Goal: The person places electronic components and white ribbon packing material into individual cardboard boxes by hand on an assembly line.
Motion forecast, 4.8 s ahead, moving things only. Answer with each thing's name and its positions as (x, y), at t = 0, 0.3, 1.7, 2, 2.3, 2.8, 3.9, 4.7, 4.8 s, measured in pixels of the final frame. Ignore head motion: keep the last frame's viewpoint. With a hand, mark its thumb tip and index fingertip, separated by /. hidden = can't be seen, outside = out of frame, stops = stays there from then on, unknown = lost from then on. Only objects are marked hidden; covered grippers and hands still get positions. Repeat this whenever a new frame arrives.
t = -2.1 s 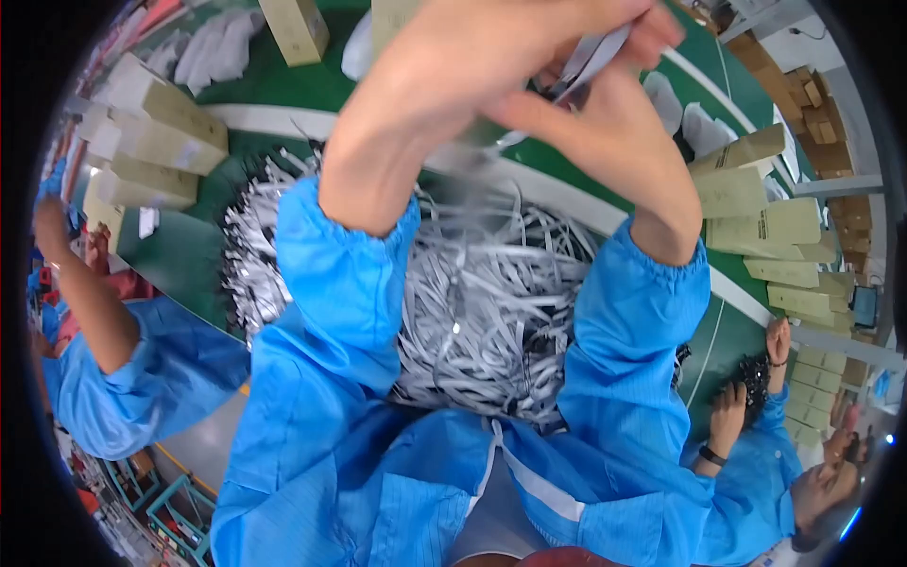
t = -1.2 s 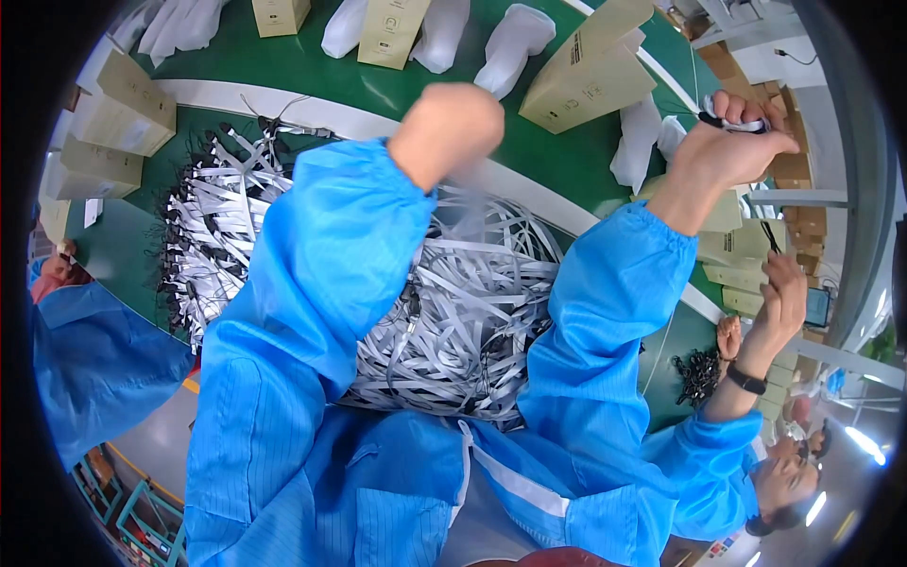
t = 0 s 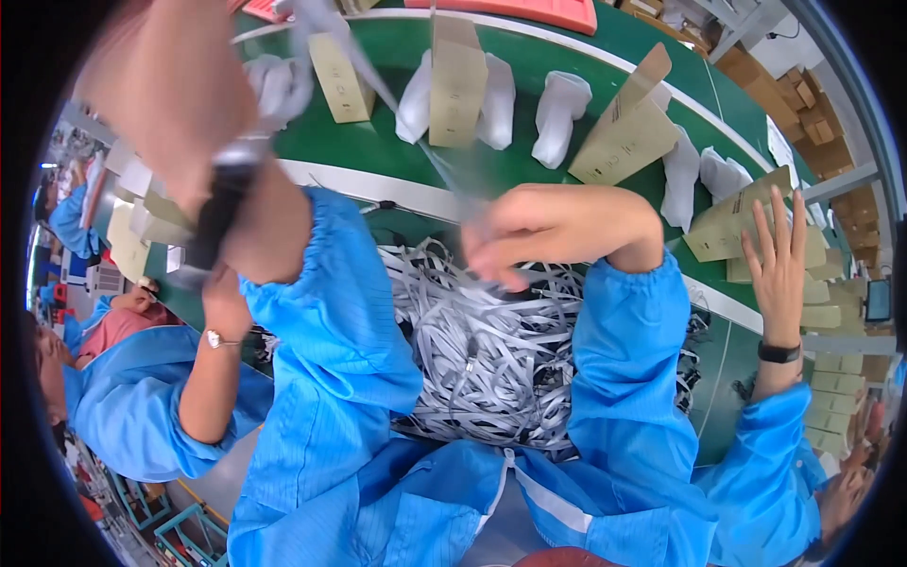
white ribbon lanyard: (371, 82) (619, 161) (646, 102) (608, 102) (664, 119) hidden hidden hidden hidden
white ribbon lanyard: hidden hidden hidden hidden hidden hidden hidden (430, 58) (490, 97)
open beige cardboard box: (456, 88) (456, 88) (456, 88) (456, 88) (545, 115) (530, 121) (593, 153) (608, 163) (608, 163)
right hand: (488, 257)/(473, 249) (740, 59)/(659, 52) (675, 70)/(633, 61) (641, 58)/(617, 83) (737, 86)/(685, 117) (535, 86)/(539, 77) (604, 99)/(638, 48) (592, 132)/(560, 123) (633, 121)/(604, 126)

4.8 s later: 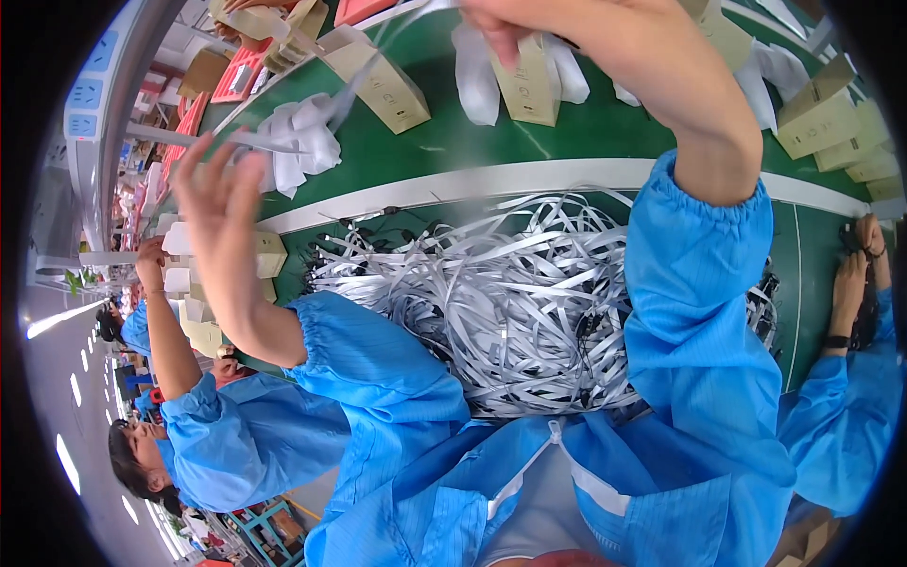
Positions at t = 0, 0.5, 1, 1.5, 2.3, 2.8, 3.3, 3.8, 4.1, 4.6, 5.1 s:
white ribbon lanyard: (347, 92) (439, 32) (328, 119) (407, 100) outside (515, 77) (498, 32) hidden hidden hidden hidden
white ribbon lanyard: hidden hidden hidden hidden hidden hidden hidden hidden hidden (594, 185) (372, 99)
open beige cardboard box: (383, 88) (383, 88) (383, 88) (383, 88) (442, 72) (460, 86) (437, 89) (405, 96) (499, 73) (385, 181) (385, 181)
left hand: (257, 167)/(207, 135) (467, 116)/(474, 139) (286, 72)/(324, 60) (318, 55)/(415, 41) (490, 81)/(413, 31) (521, 99)/(414, 4) (527, 93)/outside (522, 20)/outside (504, 158)/(498, 110) (561, 172)/(568, 163) (324, 59)/(312, 57)
right hand: (436, 22)/(443, 46) outside (382, 143)/(370, 112) (388, 87)/(368, 65) outside (490, 31)/(476, 8) (494, 51)/(508, 31) outside outside outside (390, 51)/(374, 115)

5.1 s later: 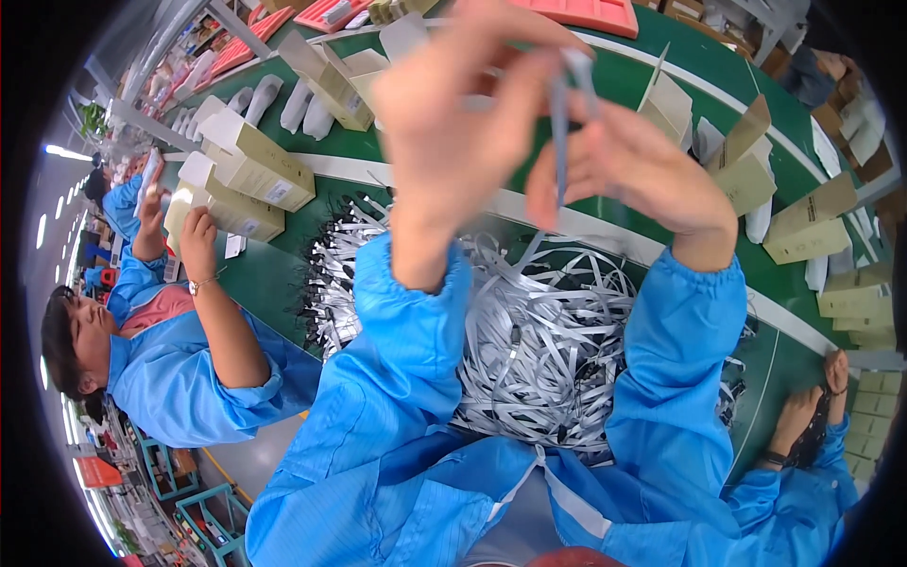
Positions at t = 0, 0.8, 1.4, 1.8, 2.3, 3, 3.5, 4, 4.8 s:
white ribbon lanyard: (567, 113) (660, 174) (654, 115) (722, 119) (771, 180) (528, 244) hidden hidden hidden
open beige cardboard box: (333, 85) (333, 85) (333, 85) (333, 85) (313, 173) (540, 265) (659, 162) (649, 162) (649, 162)
open beige cardboard box: (367, 79) (367, 79) (367, 79) (367, 79) (367, 79) (367, 79) (367, 79) (367, 79) (451, 110)
open beige cardboard box: (441, 119) (441, 119) (441, 119) (441, 119) (441, 119) (441, 119) (441, 119) (441, 119) (528, 114)
left hand: (549, 54)/(550, 47) (649, 248)/(674, 176) (628, 113)/(616, 138) (344, 77)/(264, 70) (369, 183)/(297, 146) (573, 299)/(518, 204) (536, 207)/(420, 87) (492, 140)/(439, 77) (489, 152)/(486, 96)
right hand: (607, 90)/(546, 122) (728, 58)/(705, 84) (683, 46)/(658, 96) (733, 51)/(733, 134) (786, 88)/(767, 176) (551, 268)/(557, 227) (705, 182)/(722, 172) (601, 135)/(656, 71) (550, 174)/(558, 99)

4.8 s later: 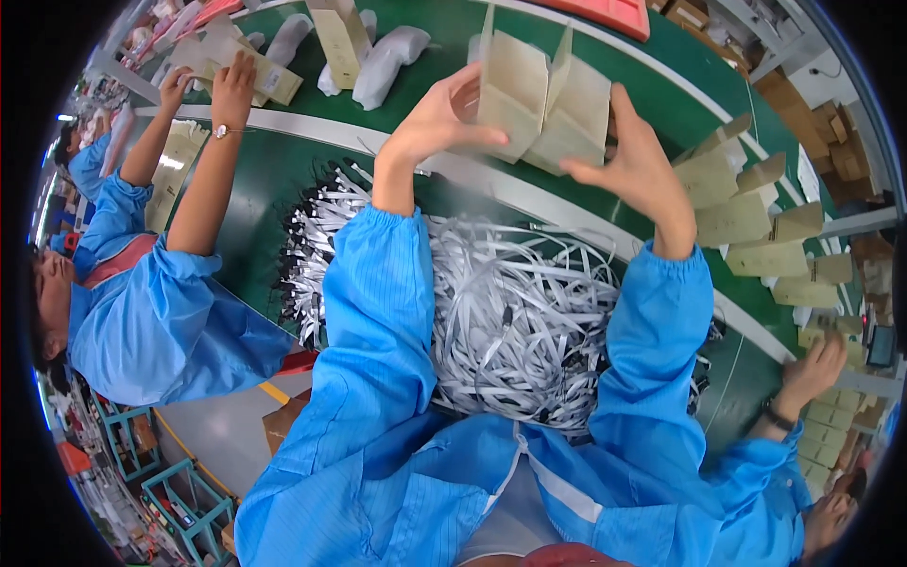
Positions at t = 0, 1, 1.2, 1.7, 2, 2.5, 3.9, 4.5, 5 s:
white ribbon lanyard: hidden hidden hidden hidden hidden hidden (671, 282) (639, 119) (639, 117)
open beige cardboard box: (510, 96) (585, 133) stops
open beige cardboard box: (574, 113) (665, 179) stops
left hand: (504, 135)/(507, 78) (445, 130)/(453, 106) (447, 126)/(453, 111) (445, 124)/(450, 118) (446, 131)/(450, 127) (500, 186)/(501, 179) (650, 297)/(625, 313) (648, 75)/(684, 97) (622, 75)/(652, 73)
right hand: (565, 168)/(583, 97) (781, 214)/(779, 200) (752, 207)/(749, 191) (787, 188)/(781, 179) (774, 207)/(769, 202) (596, 228)/(596, 218) (839, 196)/(794, 143) (553, 186)/(540, 151) (727, 130)/(668, 118)

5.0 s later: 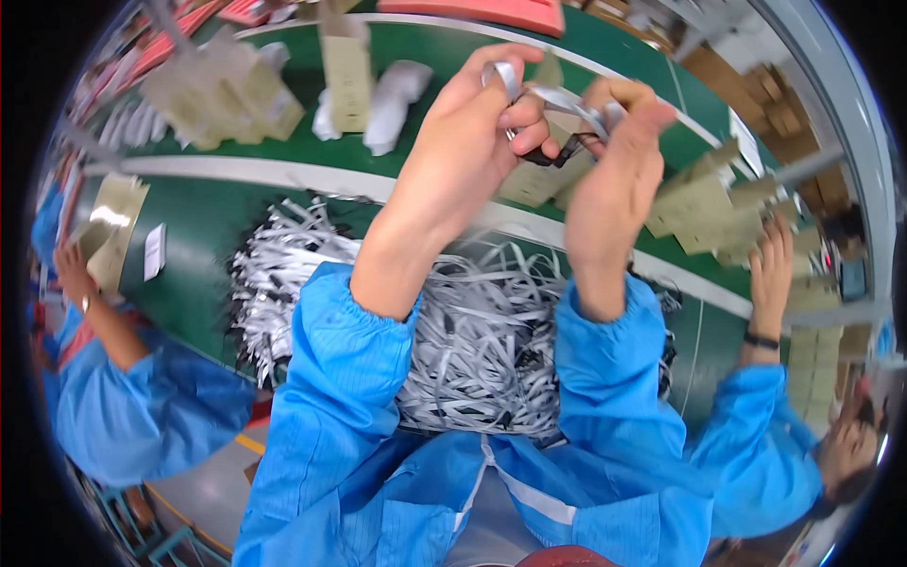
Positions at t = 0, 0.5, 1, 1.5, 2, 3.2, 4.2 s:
white ribbon lanyard: (546, 102) (732, 188) (713, 189) (699, 190) (695, 186) hidden hidden
left hand: (522, 64)/(556, 57) (568, 224)/(575, 212) (522, 219)/(524, 221) (515, 228)/(515, 222) (510, 231)/(512, 221) (507, 234)/(509, 223) (585, 164)/(602, 155)
right hand: (636, 95)/(578, 98) (817, 179)/(788, 177) (680, 127)/(669, 130) (709, 156)/(703, 160) (698, 193)/(702, 180) (721, 194)/(719, 181) (620, 180)/(607, 120)

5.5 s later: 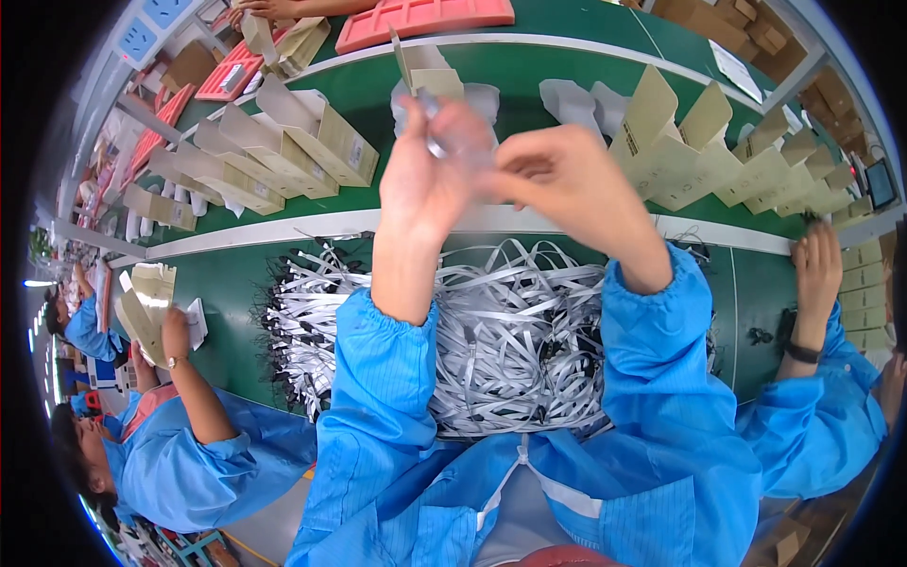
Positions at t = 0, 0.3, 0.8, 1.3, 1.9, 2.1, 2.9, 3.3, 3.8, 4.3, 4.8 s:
white ribbon lanyard: (439, 130) (490, 115) (699, 110) (724, 105) (769, 109) (735, 129) hidden hidden hidden hidden hidden
white ribbon lanyard: hidden hidden hidden hidden hidden hidden hidden hidden hidden (496, 150) (592, 68)
left hand: (391, 94)/(457, 80) (390, 83)/(496, 90) (466, 98)/(506, 110) (522, 178)/(508, 182) (523, 203)/(502, 200) (523, 206)/(500, 204) (506, 242)/(505, 229) (482, 196)/(491, 194) (471, 187)/(467, 178) (498, 199)/(495, 145) (448, 128)/(484, 177)
right hand: (496, 180)/(491, 163) (501, 125)/(487, 101) (742, 106)/(732, 83) (754, 98)/(754, 88) (792, 111)/(799, 100) (766, 117)/(768, 107) (602, 141)/(600, 121) (491, 199)/(489, 176) (492, 224)/(498, 201) (488, 127)/(493, 121) (788, 29)/(757, 17)

